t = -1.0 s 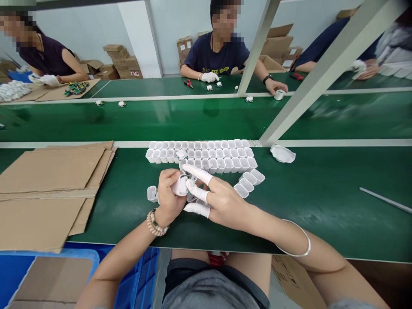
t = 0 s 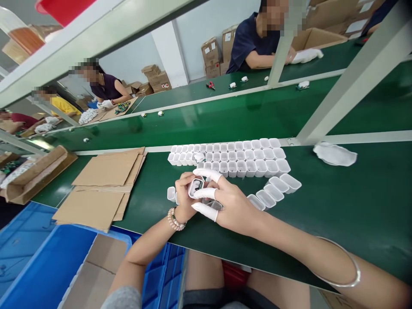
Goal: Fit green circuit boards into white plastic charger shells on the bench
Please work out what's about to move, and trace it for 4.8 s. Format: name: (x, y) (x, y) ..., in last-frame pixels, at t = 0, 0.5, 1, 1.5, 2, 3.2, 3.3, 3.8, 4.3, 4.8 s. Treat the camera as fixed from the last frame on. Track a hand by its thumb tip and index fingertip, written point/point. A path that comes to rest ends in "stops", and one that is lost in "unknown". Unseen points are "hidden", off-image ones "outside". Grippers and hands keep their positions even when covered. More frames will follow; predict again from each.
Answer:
white plastic charger shell: (195, 187) (186, 188) (185, 192) (186, 199) (209, 172) (243, 139) stops
green circuit board with white pad: (197, 186) (197, 185) (196, 189) (199, 195) (217, 166) hidden hidden hidden hidden hidden
white plastic charger shell: (171, 194) (171, 194) (171, 194) (171, 194) (171, 194) (171, 194) (172, 196) (159, 187) (180, 181) (193, 178)
green circuit board with white pad: (200, 157) (200, 157) (200, 157) (200, 157) (200, 157) (199, 148) (200, 149) (202, 161) hidden (238, 191)
left hand: (207, 189)/(194, 180) (209, 187)/(196, 181) (212, 194)/(199, 187) (215, 201)/(205, 183) (194, 191)/(181, 163) (172, 205)/(167, 187) (174, 203)/(171, 187) (163, 198)/(160, 174) (157, 143)/(189, 175) (188, 139)/(203, 176)
right hand: (196, 203)/(192, 197) (197, 206)/(190, 190) (206, 198)/(197, 183) (207, 201)/(197, 192) (212, 169)/(203, 149) (208, 158)/(204, 152) (207, 160)/(206, 155) (209, 177)/(207, 149) unknown

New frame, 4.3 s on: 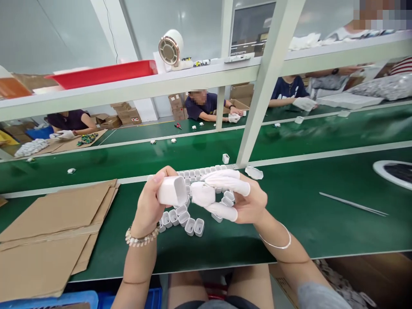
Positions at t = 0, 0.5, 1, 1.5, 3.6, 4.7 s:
white plastic charger shell: (172, 191) (177, 186) (179, 183) (183, 183) (205, 155) (247, 157)
green circuit board with white pad: (202, 193) (196, 185) (197, 185) (198, 186) hidden hidden
white plastic charger shell: (175, 204) (175, 204) (175, 204) (175, 204) (175, 204) (160, 200)
white plastic charger shell: (185, 200) (185, 200) (185, 200) (185, 200) (185, 200) (173, 197)
left hand: (159, 173)/(175, 189) (174, 170)/(182, 190) stops
right hand: (206, 205)/(212, 184) (202, 202)/(205, 177) (204, 199)/(203, 177) (203, 201)/(201, 178) (206, 165)/(205, 158) (177, 193)/(174, 197)

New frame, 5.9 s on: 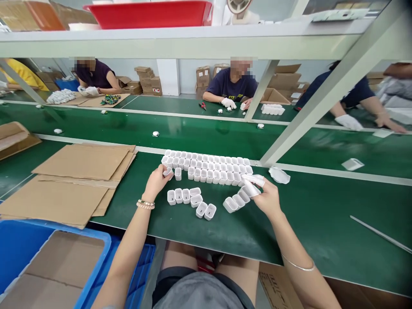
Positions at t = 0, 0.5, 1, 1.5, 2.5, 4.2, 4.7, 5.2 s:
row of three white charger shells: (179, 196) (179, 196) (179, 196) (177, 193) (166, 171) stops
left hand: (172, 173)/(168, 172) (179, 172)/(177, 170) (181, 200)/(180, 176) (186, 199)/(185, 188) (170, 178)/(160, 159) (161, 180)/(152, 162) (163, 179)/(152, 163) (186, 194)/(200, 183)

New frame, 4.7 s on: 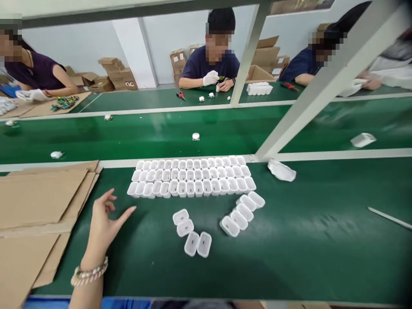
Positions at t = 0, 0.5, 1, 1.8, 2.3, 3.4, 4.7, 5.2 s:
white plastic charger shell: (181, 216) (181, 216) (181, 214) (167, 202) (179, 208) (185, 227) (184, 221) (188, 217)
green circuit board with white pad: (196, 136) (196, 136) (196, 136) (217, 134) (222, 212) (226, 222) (208, 202) (204, 199)
left hand: (136, 206)/(117, 187) (168, 224)/(184, 205) (175, 230)/(189, 207) (171, 216)/(170, 194) (177, 217)/(188, 183) (178, 211)/(204, 199) (180, 200)/(200, 186) (188, 193)/(203, 186)

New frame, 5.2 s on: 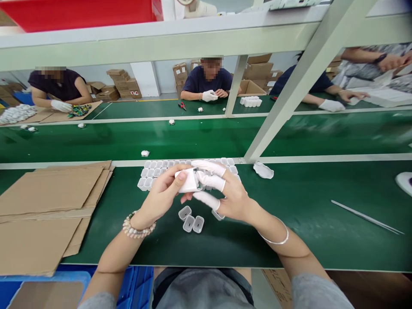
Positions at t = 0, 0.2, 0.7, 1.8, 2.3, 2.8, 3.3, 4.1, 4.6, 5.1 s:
white plastic charger shell: (187, 180) (193, 175) (208, 143) (219, 146) stops
green circuit board with white pad: (197, 179) (200, 172) (211, 142) hidden hidden hidden hidden hidden hidden hidden
white plastic charger shell: (185, 212) (185, 212) (185, 212) (179, 202) (169, 168) (172, 172) (174, 173) (176, 174) (177, 173) (180, 177)
green circuit board with white pad: (145, 154) (145, 154) (145, 154) (150, 154) hidden (178, 163) (178, 165) (181, 163) (183, 165) (189, 170)
left hand: (187, 171)/(197, 172) (185, 167)/(195, 167) (179, 218)/(191, 203) (184, 216)/(185, 197) (164, 175)/(172, 158) (167, 176)/(177, 159) (170, 177)/(180, 161) (175, 179)/(183, 162) (179, 180)/(184, 162) (183, 185)/(188, 165)
right hand: (196, 195)/(194, 179) (196, 188)/(198, 170) (211, 145)/(209, 133) (169, 153)/(172, 151) (194, 172)/(194, 150) (196, 184)/(192, 160) (198, 184)/(191, 163) (199, 183)/(192, 165) (197, 187)/(192, 161) (198, 184)/(192, 166)

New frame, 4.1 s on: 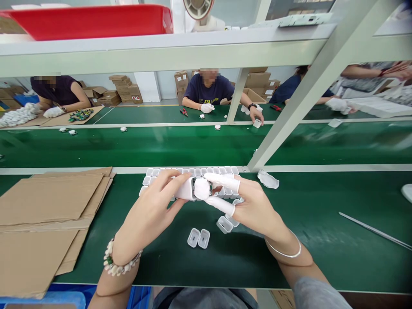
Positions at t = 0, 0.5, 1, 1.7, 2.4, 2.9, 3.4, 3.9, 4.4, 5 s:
white plastic charger shell: (185, 189) (186, 188) (190, 193) (190, 193) (192, 193) (206, 197) (213, 202) (188, 170) (189, 158) (204, 161)
green circuit board with white pad: (202, 189) (206, 192) (214, 199) (216, 197) (228, 197) hidden (261, 212) (218, 182) (201, 161) hidden
left hand: (182, 194)/(192, 176) (187, 195)/(192, 176) (192, 201)/(198, 180) (192, 201)/(197, 179) (196, 201)/(199, 179) (207, 210)/(214, 186) (205, 209)/(216, 187) (193, 178)/(189, 164) (196, 156)/(191, 156) (195, 254)/(197, 220)
right hand: (209, 199)/(202, 180) (208, 204)/(204, 177) (210, 201)/(206, 185) (205, 210)/(210, 183) (212, 214)/(219, 187) (223, 197)/(194, 164) (214, 202)/(194, 165) (222, 175)/(218, 155) (255, 195)/(251, 185) (250, 211)/(250, 207)

